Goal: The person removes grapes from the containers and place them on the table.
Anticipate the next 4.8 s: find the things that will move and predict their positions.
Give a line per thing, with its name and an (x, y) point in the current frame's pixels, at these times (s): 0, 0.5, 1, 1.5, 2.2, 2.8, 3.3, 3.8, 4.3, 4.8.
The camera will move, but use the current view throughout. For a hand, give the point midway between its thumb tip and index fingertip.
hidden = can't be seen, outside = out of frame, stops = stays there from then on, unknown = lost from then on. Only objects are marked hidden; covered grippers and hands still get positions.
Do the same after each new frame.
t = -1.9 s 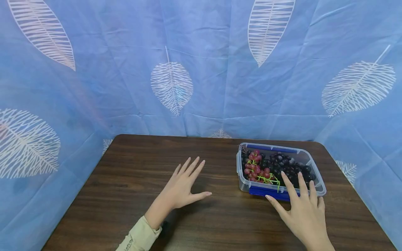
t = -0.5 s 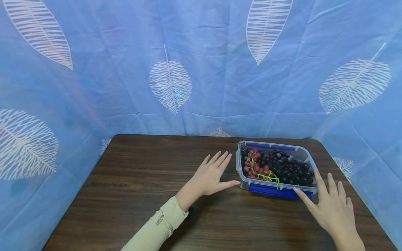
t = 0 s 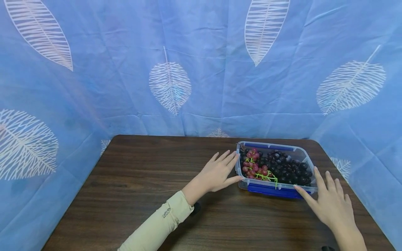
left hand: (246, 166) (255, 164) (263, 169) (265, 172) (264, 168) (264, 171) (265, 171) (263, 169) (260, 166) (258, 162)

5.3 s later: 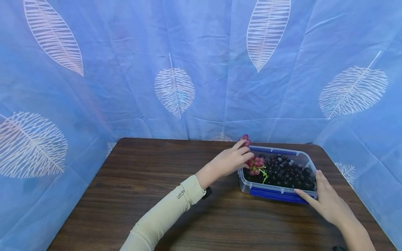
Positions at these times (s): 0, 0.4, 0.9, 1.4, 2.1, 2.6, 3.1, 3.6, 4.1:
small bunch of red grapes: (251, 157) (245, 154) (238, 151) (230, 148) (217, 147) (207, 145) (198, 143) (188, 143) (179, 143)
left hand: (255, 162) (249, 159) (243, 155) (236, 152) (223, 150) (213, 148) (204, 146) (194, 146) (186, 146)

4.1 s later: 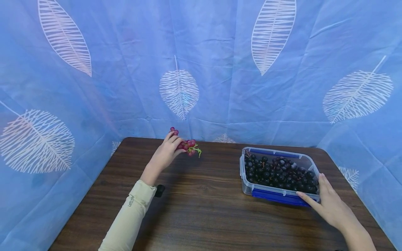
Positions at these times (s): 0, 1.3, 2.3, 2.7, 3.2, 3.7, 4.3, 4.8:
small bunch of red grapes: (183, 143) (173, 150) (176, 155) (176, 157) (172, 156) (169, 155) stops
left hand: (189, 146) (178, 153) (181, 157) (181, 159) (178, 158) (173, 159) (175, 156) (182, 154)

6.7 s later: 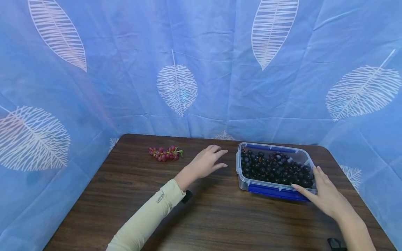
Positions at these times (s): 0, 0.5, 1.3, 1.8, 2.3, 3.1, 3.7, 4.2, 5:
left hand: (232, 158) (239, 156) (255, 158) (266, 165) (273, 173) (280, 175) stops

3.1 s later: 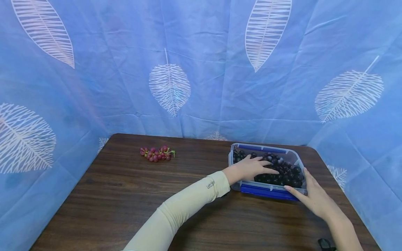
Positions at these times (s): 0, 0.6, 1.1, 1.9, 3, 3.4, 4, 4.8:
large bunch of black grapes: (271, 174) (271, 174) (271, 174) (272, 174) (274, 172) (274, 171) (269, 167) (260, 157)
left hand: (271, 175) (270, 175) (272, 173) (272, 174) (273, 171) (275, 168) (277, 163) (275, 141)

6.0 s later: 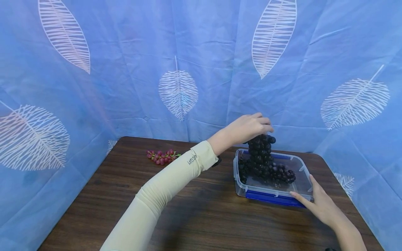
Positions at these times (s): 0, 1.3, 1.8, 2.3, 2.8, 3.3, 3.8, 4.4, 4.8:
large bunch of black grapes: (260, 150) (256, 137) (250, 131) (245, 127) (237, 124) (227, 123) (221, 126) (218, 132) (217, 138)
left hand: (275, 133) (270, 116) (264, 111) (258, 107) (250, 103) (239, 103) (232, 106) (228, 115) (227, 120)

